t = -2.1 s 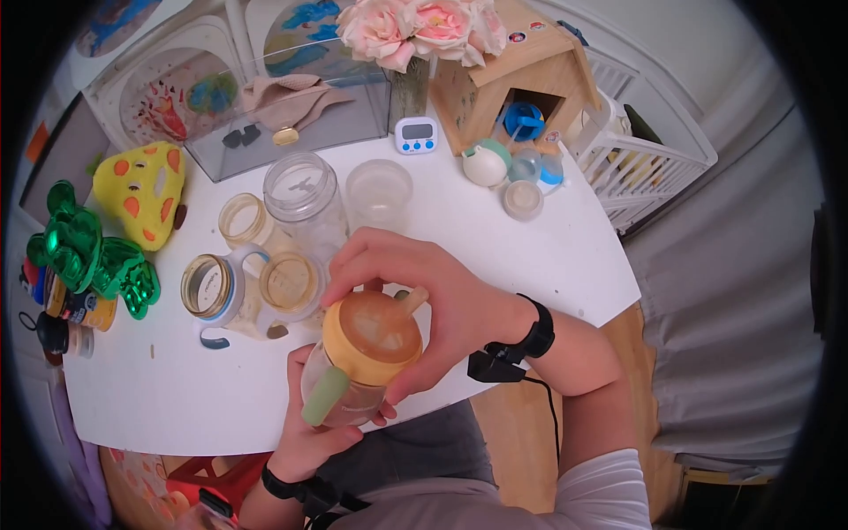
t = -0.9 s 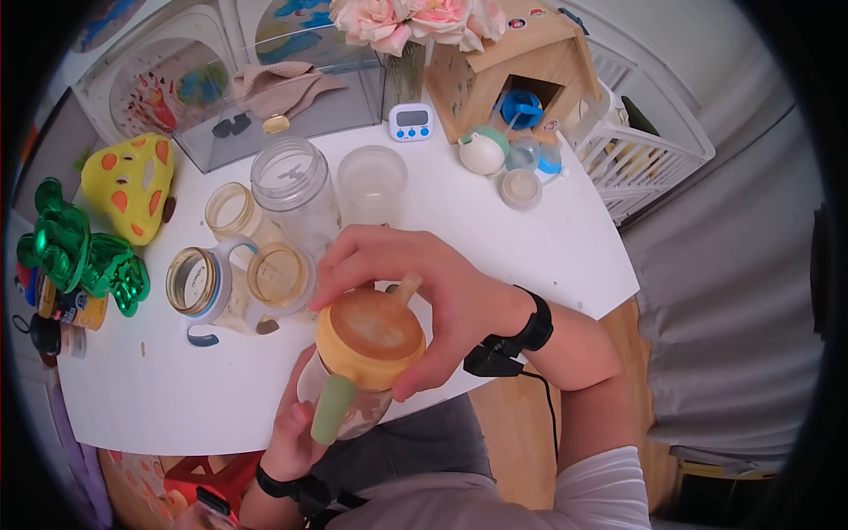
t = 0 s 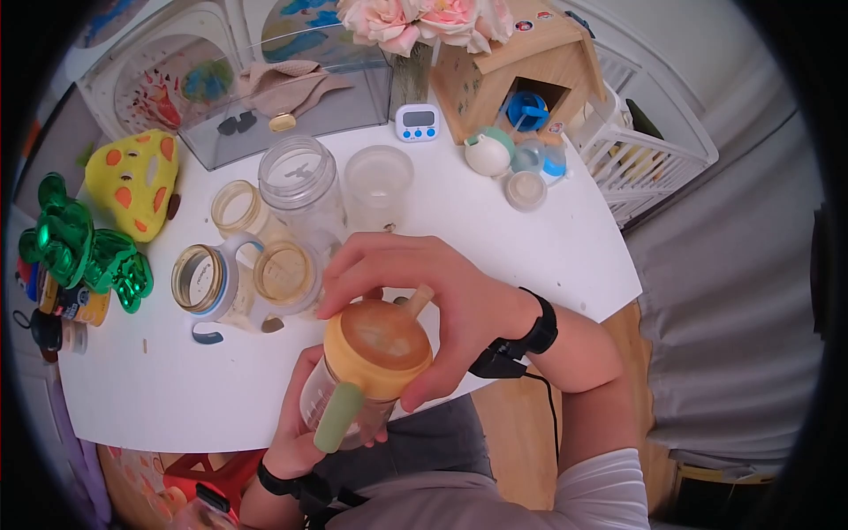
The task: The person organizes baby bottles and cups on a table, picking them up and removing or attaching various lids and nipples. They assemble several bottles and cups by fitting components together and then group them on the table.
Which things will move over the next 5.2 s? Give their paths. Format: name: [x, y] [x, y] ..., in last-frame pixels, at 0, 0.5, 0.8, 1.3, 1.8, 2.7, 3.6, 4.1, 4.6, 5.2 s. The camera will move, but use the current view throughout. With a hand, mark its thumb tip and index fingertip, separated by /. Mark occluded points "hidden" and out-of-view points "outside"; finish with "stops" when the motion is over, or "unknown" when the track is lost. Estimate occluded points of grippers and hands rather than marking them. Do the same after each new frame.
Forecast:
yellow nipple lid with green handle: [376, 350] [398, 291] [472, 231] [607, 102] [588, 106] [582, 141] [586, 163] [578, 194] stops
wide clear amber-rimmed baby bottle: [344, 404] [356, 382] [365, 372] [372, 371] [376, 375] [387, 383] [394, 385] [397, 388] [391, 381] [382, 345]
left hand: [333, 434]/[351, 354] [304, 422]/[350, 350] [348, 420]/[344, 344] [351, 420]/[349, 348] [350, 421]/[350, 344] [368, 438]/[353, 354] [378, 441]/[358, 357] [381, 443]/[359, 357] [382, 442]/[352, 352] [363, 440]/[341, 365]
right hand: [407, 414]/[330, 317] [417, 352]/[350, 246] [486, 320]/[439, 144] [595, 104]/[614, 85] [578, 113]/[599, 98] [573, 153]/[586, 123] [574, 175]/[589, 150] [560, 205]/[579, 162] [577, 210]/[597, 164] [406, 382]/[418, 238]

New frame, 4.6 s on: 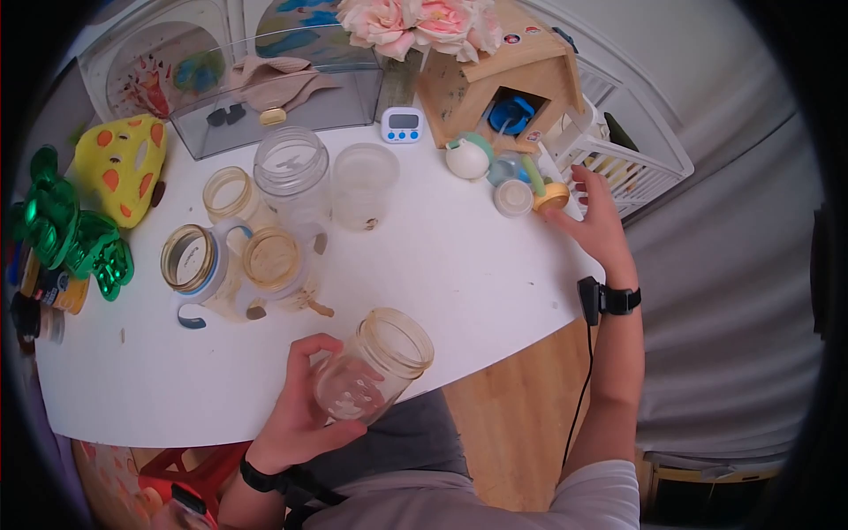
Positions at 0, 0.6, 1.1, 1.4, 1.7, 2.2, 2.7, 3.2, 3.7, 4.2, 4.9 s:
wide clear amber-rimmed baby bottle: [374, 367] [371, 325] [360, 265] [364, 258] [364, 252] [360, 255] [356, 255] stops
left hand: [366, 429]/[335, 340] [346, 428]/[324, 353] [146, 311]/[157, 299] [185, 205]/[221, 199] [203, 175]/[248, 175] [209, 181]/[251, 184] [214, 195]/[249, 189] [210, 196]/[250, 189] [209, 206]/[248, 182] [226, 219]/[244, 184] [209, 206]/[243, 189]
right hand: [551, 213]/[572, 171] [391, 366]/[405, 227] [377, 307]/[393, 197] [385, 304]/[398, 164] [386, 314]/[383, 171] [395, 317]/[394, 169] [382, 316]/[380, 175] [414, 255]/[410, 164] [436, 204]/[419, 169] [437, 193]/[429, 175] [441, 191]/[435, 168]

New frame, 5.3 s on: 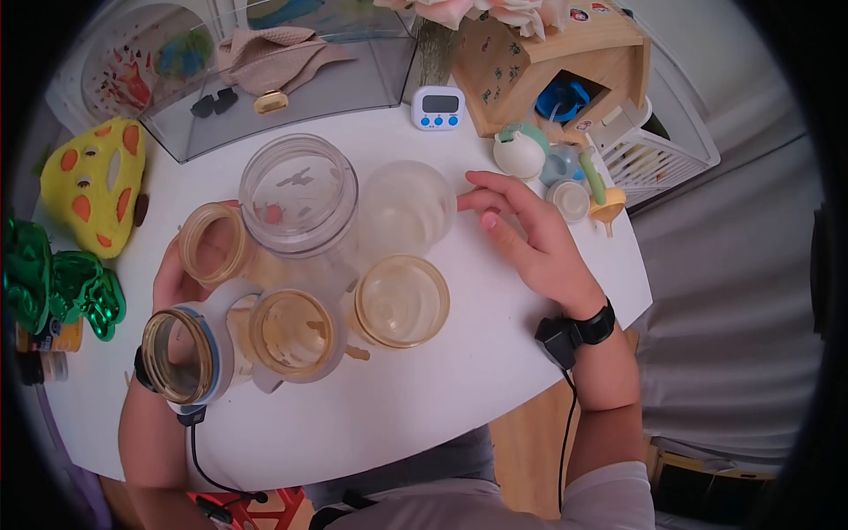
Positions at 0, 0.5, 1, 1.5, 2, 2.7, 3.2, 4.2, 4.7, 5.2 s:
left hand: [198, 292]/[231, 209] [197, 328]/[233, 211] [191, 336]/[235, 208] [190, 306]/[237, 209] [188, 328]/[229, 209] [222, 317]/[220, 214] [189, 325]/[222, 211] [231, 316]/[218, 211] [232, 301]/[221, 208] [235, 286]/[223, 205]
right hand: [485, 220]/[472, 179] [484, 222]/[471, 182] [486, 225]/[471, 186] [489, 215]/[484, 175] [489, 213]/[485, 170] [492, 211]/[485, 172] [493, 206]/[489, 167] [491, 209]/[483, 172] [492, 205]/[484, 174] [497, 198]/[491, 171]

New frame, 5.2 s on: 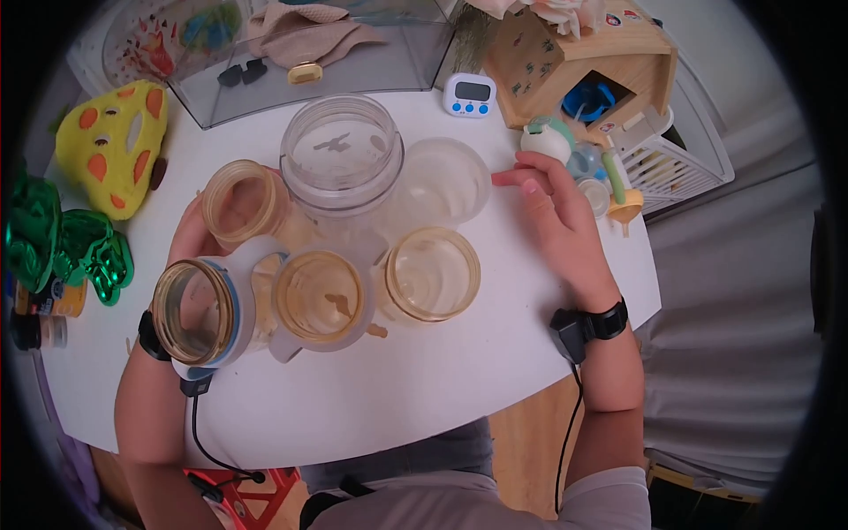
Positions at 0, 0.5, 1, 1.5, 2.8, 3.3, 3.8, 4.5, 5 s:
left hand: [256, 250]/[249, 170] [249, 272]/[245, 171] [227, 262]/[251, 178] [240, 266]/[246, 170] [240, 260]/[243, 173] [220, 242]/[240, 175] [222, 250]/[246, 177] [213, 272]/[250, 176] [212, 275]/[246, 180]
right hand: [524, 186]/[519, 160] [520, 188]/[517, 157] [521, 188]/[519, 156] [517, 193]/[514, 157] [521, 184]/[514, 159] [527, 180]/[522, 156] [538, 175]/[526, 154] [529, 179]/[516, 161] [530, 179]/[520, 162]

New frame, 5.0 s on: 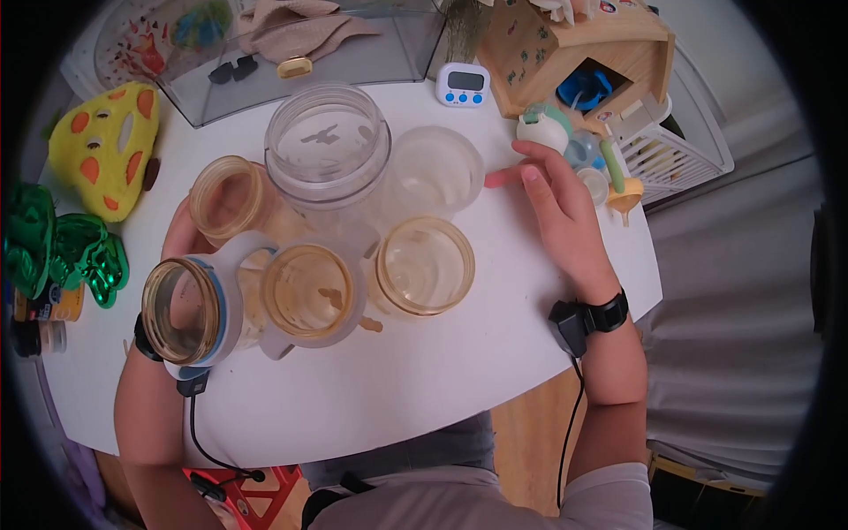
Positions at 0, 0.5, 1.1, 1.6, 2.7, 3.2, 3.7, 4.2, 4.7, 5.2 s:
left hand: [201, 274]/[236, 177] [230, 276]/[231, 170] [229, 229]/[239, 167] [245, 250]/[236, 167] [246, 260]/[239, 169] [230, 256]/[231, 173] [245, 266]/[234, 167] [201, 243]/[243, 176] [233, 246]/[239, 166] [217, 271]/[237, 174]

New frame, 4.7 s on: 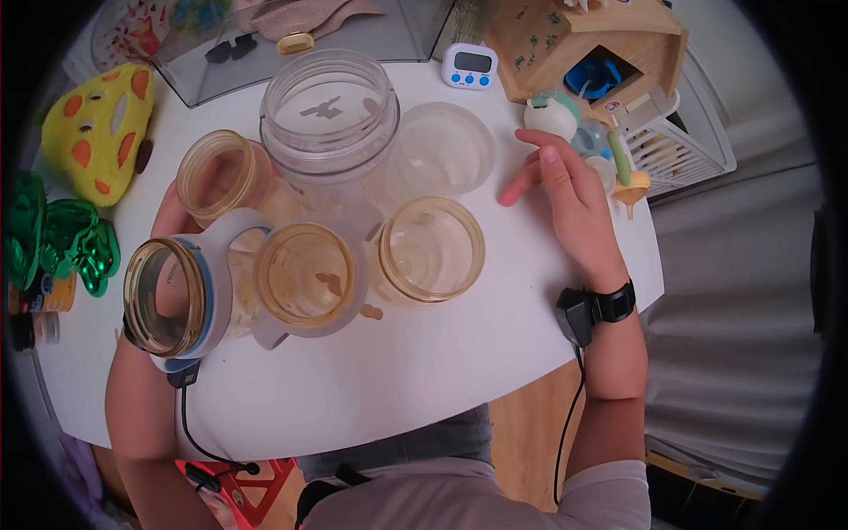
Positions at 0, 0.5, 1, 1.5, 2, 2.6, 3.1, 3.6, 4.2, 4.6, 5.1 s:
left hand: [225, 227]/[234, 143] [207, 253]/[231, 151] [202, 216]/[237, 153] [199, 220]/[235, 145] [221, 219]/[228, 146] [186, 247]/[233, 154] [203, 234]/[243, 154] [173, 268]/[236, 153] [229, 265]/[229, 146] [229, 259]/[237, 150] [224, 254]/[241, 147]
right hand: [544, 147]/[518, 137] [539, 150]/[514, 142] [542, 147]/[516, 139] [547, 143]/[523, 139] [552, 154]/[511, 183] [544, 155]/[510, 186] [554, 154]/[521, 185] [544, 155]/[516, 175] [535, 162]/[509, 174] [528, 169]/[516, 151] [523, 171]/[514, 149]

